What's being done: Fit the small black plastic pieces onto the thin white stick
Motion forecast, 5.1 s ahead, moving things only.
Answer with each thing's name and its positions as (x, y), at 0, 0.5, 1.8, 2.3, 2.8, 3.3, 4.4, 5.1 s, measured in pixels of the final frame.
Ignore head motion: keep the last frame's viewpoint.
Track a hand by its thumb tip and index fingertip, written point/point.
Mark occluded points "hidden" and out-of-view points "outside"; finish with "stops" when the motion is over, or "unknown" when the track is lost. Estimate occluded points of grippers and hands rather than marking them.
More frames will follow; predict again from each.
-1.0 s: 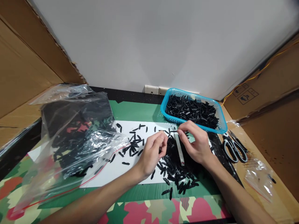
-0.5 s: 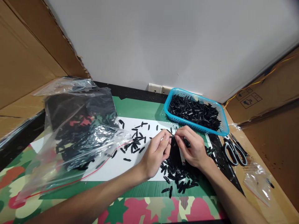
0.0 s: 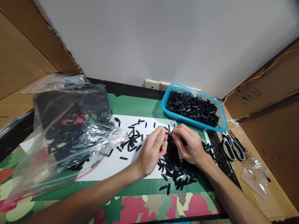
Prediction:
small black plastic piece: hidden hidden hidden hidden hidden (163, 140) (168, 133) (168, 132)
left hand: (165, 130)/(166, 141) (166, 130)/(165, 144) (161, 128)/(165, 138) (158, 127)/(169, 133) (158, 126)/(168, 131) (155, 124)/(165, 132) (166, 129)/(165, 141) (166, 129)/(163, 142)
right hand: (175, 136)/(171, 137) (175, 134)/(173, 139) (188, 121)/(186, 118) (160, 149)/(159, 151) (162, 147)/(161, 150) (170, 136)/(168, 140) (174, 132)/(171, 133) (173, 133)/(168, 131)

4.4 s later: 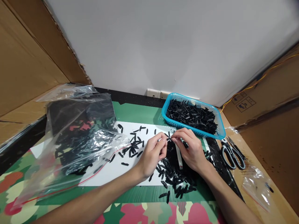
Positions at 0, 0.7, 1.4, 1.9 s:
left hand: (167, 136)/(165, 146) (167, 135)/(164, 148) (157, 132)/(167, 139) (158, 131)/(170, 139)
right hand: (174, 138)/(171, 139) (173, 140)/(168, 137) (171, 141)/(165, 139) (160, 161)/(156, 161)

